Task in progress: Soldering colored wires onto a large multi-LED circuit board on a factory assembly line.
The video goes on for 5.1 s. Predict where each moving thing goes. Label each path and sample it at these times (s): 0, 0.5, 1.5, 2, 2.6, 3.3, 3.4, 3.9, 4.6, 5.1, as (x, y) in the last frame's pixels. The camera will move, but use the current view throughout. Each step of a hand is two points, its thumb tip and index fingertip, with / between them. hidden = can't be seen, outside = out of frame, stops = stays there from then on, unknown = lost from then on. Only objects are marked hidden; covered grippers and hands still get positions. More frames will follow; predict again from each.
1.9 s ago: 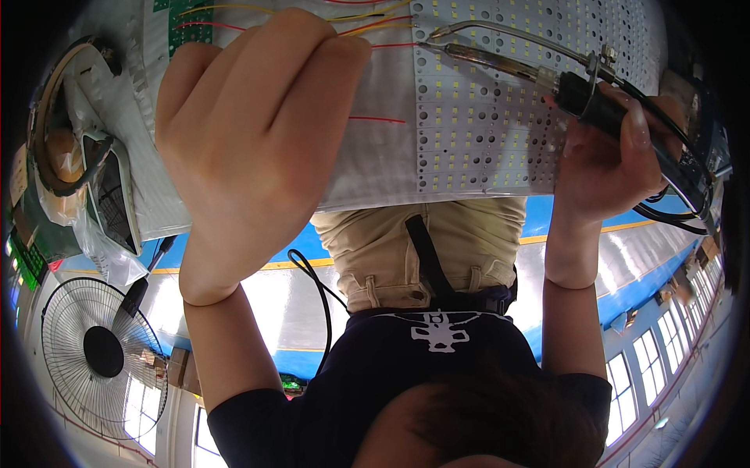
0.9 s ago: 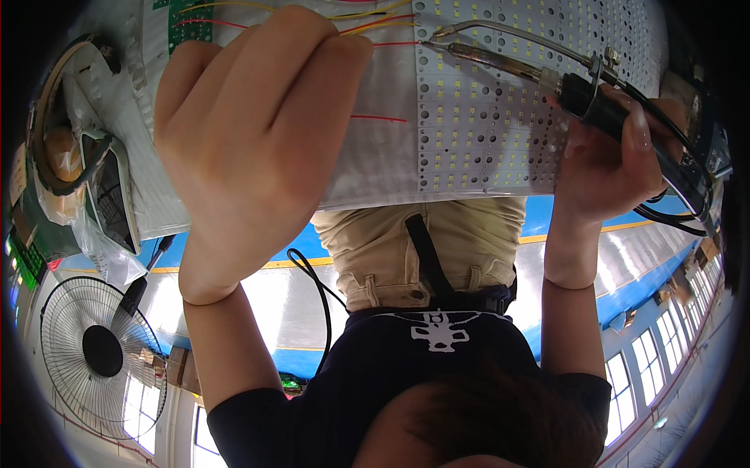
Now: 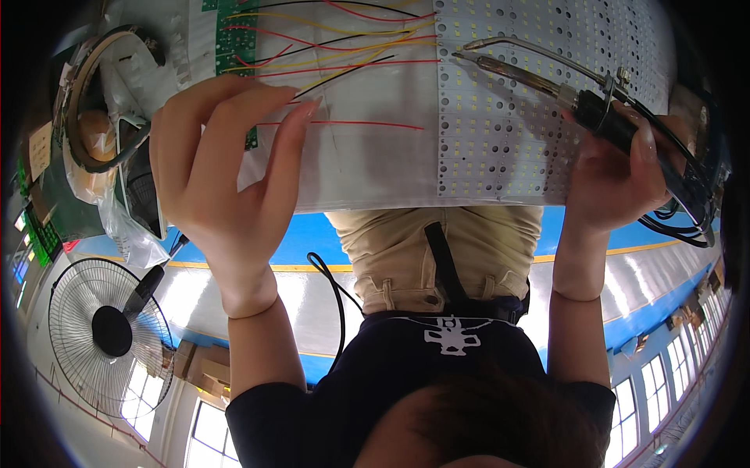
yellow wire: (342, 73) (306, 83) (352, 84) (401, 97) (425, 74) (431, 67) (432, 68) (434, 67) (430, 69) (427, 70)
left hand: (288, 111)/(292, 93) (231, 121)/(220, 113) (308, 98)/(306, 89) (371, 103)/(369, 98) (388, 76)/(405, 69) (413, 74)/(427, 71) (415, 75)/(428, 71) (411, 76)/(426, 69) (409, 81)/(431, 71) (400, 81)/(422, 69)
right hand: (625, 120)/(624, 106) (630, 117)/(630, 108) (629, 116)/(621, 111) (624, 109)/(619, 105) (625, 112)/(621, 102) (630, 113)/(612, 102) (632, 110)/(610, 99) (619, 112)/(624, 102) (620, 104)/(617, 104) (620, 112)/(622, 104)

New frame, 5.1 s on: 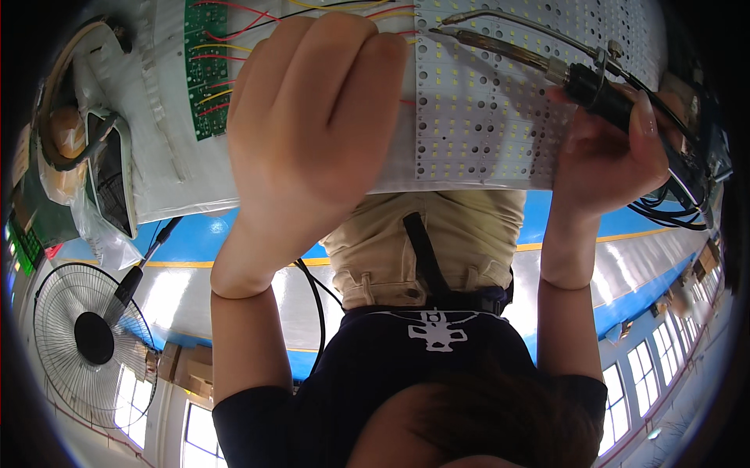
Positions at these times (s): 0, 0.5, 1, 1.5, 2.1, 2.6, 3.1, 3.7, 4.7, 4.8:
soldering iron with solder feed tube: (589, 90) (587, 85) (578, 91) (574, 94) (573, 94) (572, 94) (576, 95) (594, 100) (590, 91) (588, 89)
red wire: (407, 101) (372, 86) (393, 55) (396, 55) (395, 56) (394, 56) (393, 54) (394, 55) (305, 75) (305, 75)
yellow wire: (410, 42) (360, 45) (360, 45) (360, 45) (360, 45) (360, 45) (360, 45) (360, 45) hidden hidden
left hand: (381, 53)/(406, 39) (312, 110)/(326, 82) (347, 67)/(361, 56) (349, 66)/(363, 58) (349, 64)/(363, 56) (347, 66)/(361, 58) (347, 65)/(360, 56) (352, 67)/(361, 59) (174, 46)/(168, 61) (168, 43)/(161, 56)
right hand: (615, 95)/(616, 87) (621, 89)/(619, 85) (615, 86)/(614, 89) (609, 87)/(611, 92) (594, 101)/(606, 88) (595, 101)/(609, 89) (591, 101)/(607, 92) (596, 101)/(624, 95) (613, 87)/(607, 88) (608, 83)/(603, 86)

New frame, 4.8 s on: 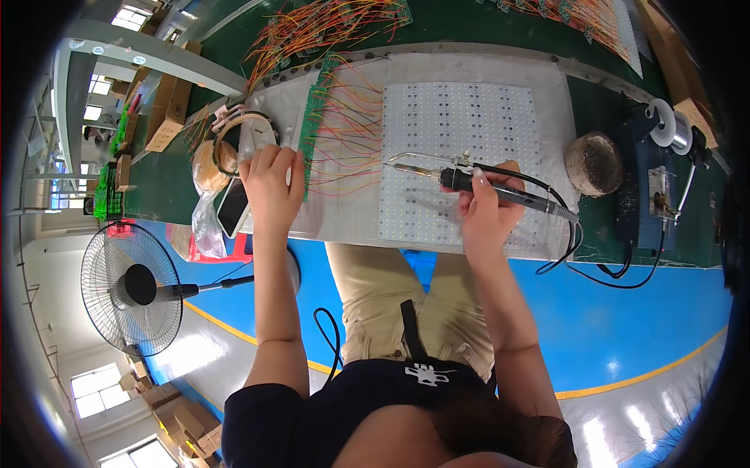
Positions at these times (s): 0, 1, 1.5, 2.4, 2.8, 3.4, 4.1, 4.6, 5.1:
soldering iron with solder feed tube: (464, 181) (471, 184) (481, 180) (514, 164) (512, 164) (501, 168) (497, 169) stops
green circuit board strip with colored wires: hidden (307, 15) (281, 9) (305, 214) (309, 213) (300, 212) (312, 201) stops
left hand: (299, 156)/(295, 160) (283, 40)/(281, 40) (227, 31)/(235, 24) (273, 227)/(264, 221) (254, 219)/(259, 224) (243, 205)/(253, 215) (310, 142)/(308, 139) (318, 145)/(317, 140) (326, 155)/(329, 147)
right hand: (474, 173)/(479, 177) (481, 177)/(482, 183) (498, 174)/(500, 179) (539, 165)/(527, 180) (536, 165)/(523, 177) (522, 163)/(514, 174) (518, 168)/(518, 174) stops

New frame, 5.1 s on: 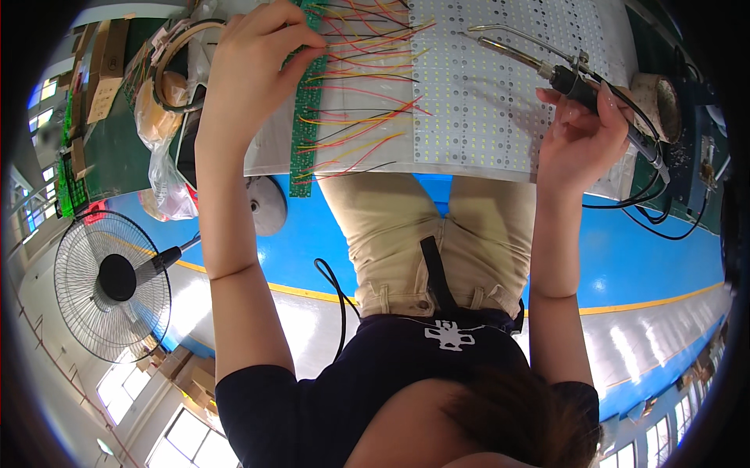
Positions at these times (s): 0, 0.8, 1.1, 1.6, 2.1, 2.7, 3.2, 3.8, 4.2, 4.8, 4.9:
soldering iron with solder feed tube: (572, 85) (566, 84) (567, 82) (568, 80) (566, 78) (561, 76) (562, 76) (587, 94) (583, 96) (565, 82) (565, 82)
green circuit board strip with colored wires: (306, 123) (306, 122) (306, 122) (285, 123) (289, 122) (292, 118) (301, 129) (305, 129) (300, 121) stops
yellow wire: (375, 44) (390, 30) (332, 3) (184, 28) (223, 14) (236, 11) (369, 50) (371, 53) (261, 32) (327, 32) (307, 25)
left hand: (317, 49)/(321, 36) (364, 44)/(363, 38) (325, 24)/(329, 19) (205, 57)/(207, 46) (219, 40)/(233, 28) (227, 47)/(241, 37) (339, 55)/(344, 44) (332, 57)/(342, 48) (247, 48)/(264, 53) (305, 46)/(317, 51) (286, 41)/(298, 43)
right hand: (603, 94)/(597, 98) (598, 92)/(592, 93) (600, 91)/(593, 96) (603, 91)/(589, 91) (604, 92)/(589, 92) (600, 90)/(587, 94) (600, 87)/(585, 94) (618, 102)/(599, 104) (603, 109)/(592, 89) (598, 91)/(584, 89) (597, 89)/(583, 87)

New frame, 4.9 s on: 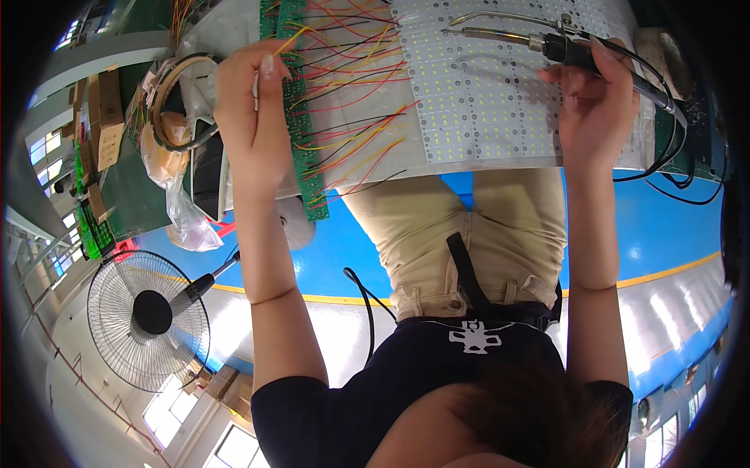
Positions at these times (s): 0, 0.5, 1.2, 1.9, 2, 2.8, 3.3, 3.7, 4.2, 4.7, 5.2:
soldering iron with solder feed tube: (567, 51) (557, 51) (546, 49) (551, 48) (553, 49) (560, 50) (570, 53) (582, 70) (576, 83) (554, 97) (555, 98)
green circuit board strip with colored wires: (302, 140) (301, 138) (309, 146) (256, 137) (273, 138) (287, 123) (283, 132) stops
yellow wire: (288, 42) (235, 152) hidden hidden hidden (279, 81) (402, 101) (413, 97) (425, 97) (404, 102) (404, 105)
left hand: (270, 62)/(284, 61) (253, 102)/(277, 103) (277, 104)/(306, 114) (241, 111)/(260, 126) (269, 108)/(279, 126) (339, 105)/(331, 98) (371, 115)/(371, 97) (378, 118)/(385, 104) (390, 122)/(396, 99) (377, 130)/(385, 109) (375, 134)/(384, 113)
right hand: (602, 54)/(587, 54) (592, 52)/(580, 50) (578, 49)/(571, 50) (585, 46)/(577, 48) (586, 47)/(577, 51) (602, 55)/(581, 57) (606, 67)/(580, 54) (574, 88)/(594, 53) (610, 82)/(571, 68) (548, 100)/(568, 70) (553, 98)/(557, 66)

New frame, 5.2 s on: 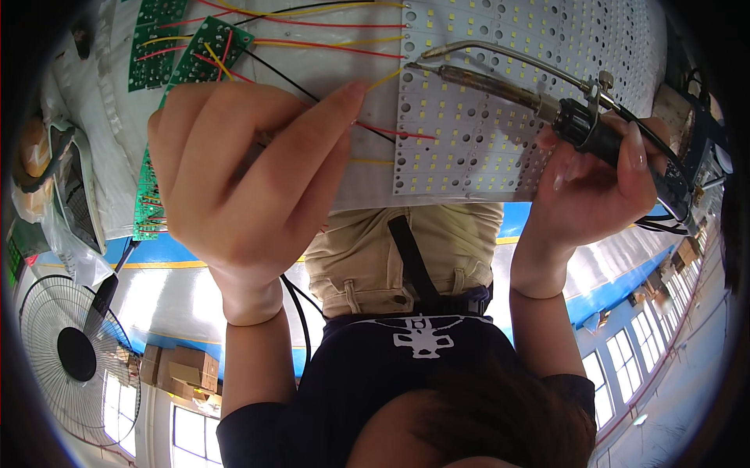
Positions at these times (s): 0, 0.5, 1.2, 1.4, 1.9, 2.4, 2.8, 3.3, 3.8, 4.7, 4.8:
soldering iron with solder feed tube: (582, 128) (581, 125) (579, 134) (579, 134) (576, 131) (577, 141) (577, 143) (577, 144) (577, 145) (562, 127) (561, 127)
yellow wire: (382, 81) (383, 82) (381, 77) (380, 72) (377, 70) (378, 69) (377, 69) (377, 70) (375, 71) (348, 89) (348, 89)
left hand: (317, 118)/(351, 95) (320, 122)/(351, 94) (318, 115)/(348, 82) (318, 111)/(347, 77) (317, 112)/(345, 78) (320, 110)/(345, 76) (319, 112)/(343, 78) (320, 110)/(346, 76) (320, 107)/(342, 76) (326, 110)/(328, 71) (326, 111)/(326, 74)
right hand: (575, 122)/(608, 101) (574, 122)/(605, 103) (596, 130)/(614, 128) (596, 132)/(616, 127) (581, 127)/(602, 116) (570, 127)/(591, 116) (575, 129)/(597, 130) (586, 136)/(603, 135) (561, 135)/(591, 133) (595, 124)/(599, 129) (593, 122)/(595, 128)

